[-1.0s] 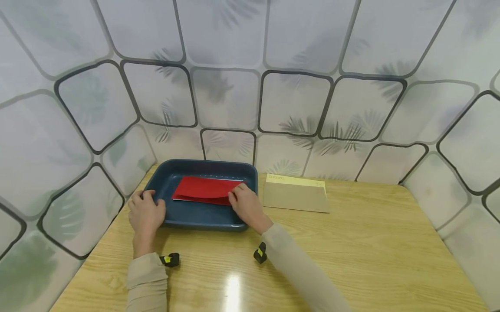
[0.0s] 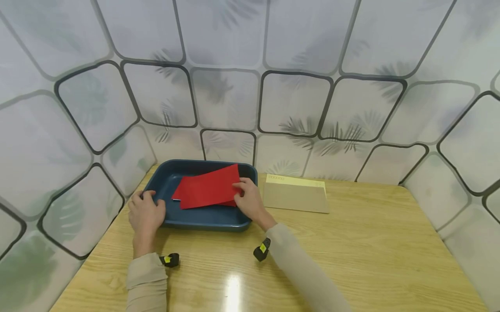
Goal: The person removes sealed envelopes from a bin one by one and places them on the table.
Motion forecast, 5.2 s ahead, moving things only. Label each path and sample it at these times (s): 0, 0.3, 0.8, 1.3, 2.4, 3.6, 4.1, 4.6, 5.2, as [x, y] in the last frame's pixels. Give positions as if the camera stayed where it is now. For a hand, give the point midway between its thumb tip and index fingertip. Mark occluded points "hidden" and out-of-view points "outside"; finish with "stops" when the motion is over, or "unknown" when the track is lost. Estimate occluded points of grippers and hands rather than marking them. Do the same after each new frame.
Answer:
red envelope: [211, 189] [208, 188] [220, 181] [244, 176] [291, 176] [304, 199] [301, 201] [298, 200] [297, 200]
right hand: [235, 188] [234, 186] [245, 179] [271, 180] [315, 184] [331, 200] [326, 204] [323, 204] [324, 209]

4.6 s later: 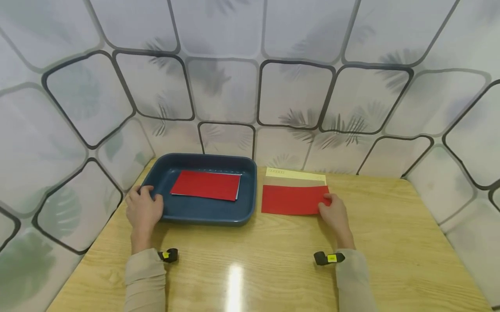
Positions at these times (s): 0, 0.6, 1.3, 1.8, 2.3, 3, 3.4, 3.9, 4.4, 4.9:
right hand: [323, 199] [324, 204] [327, 205] [325, 202] [316, 196] [296, 196] [283, 197] [268, 199] [246, 196] [231, 195]

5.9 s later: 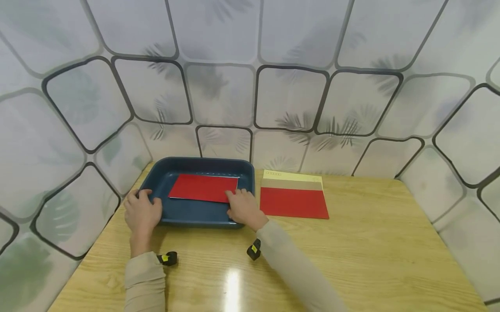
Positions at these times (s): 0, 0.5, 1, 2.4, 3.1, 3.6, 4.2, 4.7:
right hand: [228, 201] [229, 205] [232, 207] [232, 205] [231, 204] [232, 208] [229, 197] [233, 189]

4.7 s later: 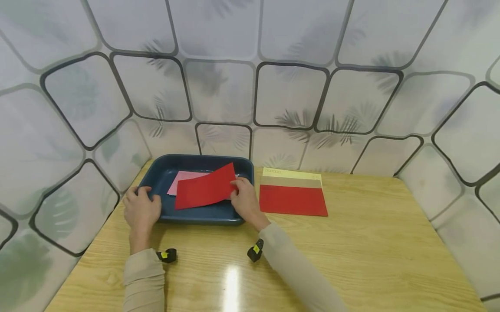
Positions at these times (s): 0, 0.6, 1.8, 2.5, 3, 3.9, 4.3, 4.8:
red envelope: [207, 190] [203, 191] [207, 173] [233, 168] [260, 178] [295, 198] [295, 204] [295, 208]
right hand: [232, 186] [232, 187] [237, 180] [262, 183] [291, 190] [325, 208] [328, 216] [327, 218]

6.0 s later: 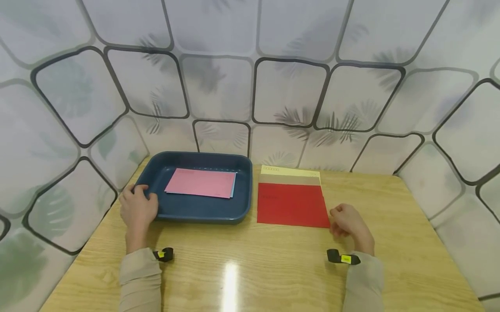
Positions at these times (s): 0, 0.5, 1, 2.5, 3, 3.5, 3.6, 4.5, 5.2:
right hand: [332, 214] [331, 209] [328, 207] [262, 187] [242, 190] [232, 187] [230, 187] [223, 193] [228, 197]

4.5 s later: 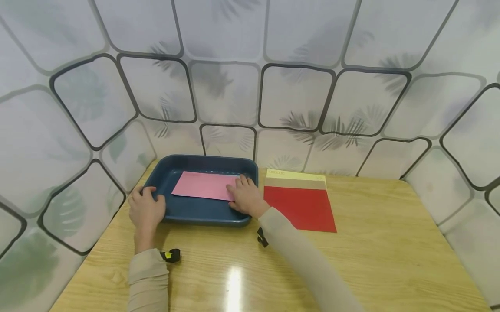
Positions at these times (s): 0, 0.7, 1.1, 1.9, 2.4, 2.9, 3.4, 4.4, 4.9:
pink envelope: [206, 186] [208, 187] [208, 187] [208, 184] [206, 181] [209, 184] [209, 181] [216, 175] [218, 172]
right hand: [229, 196] [234, 200] [234, 200] [234, 199] [233, 193] [234, 191] [236, 182] [237, 176] [240, 172]

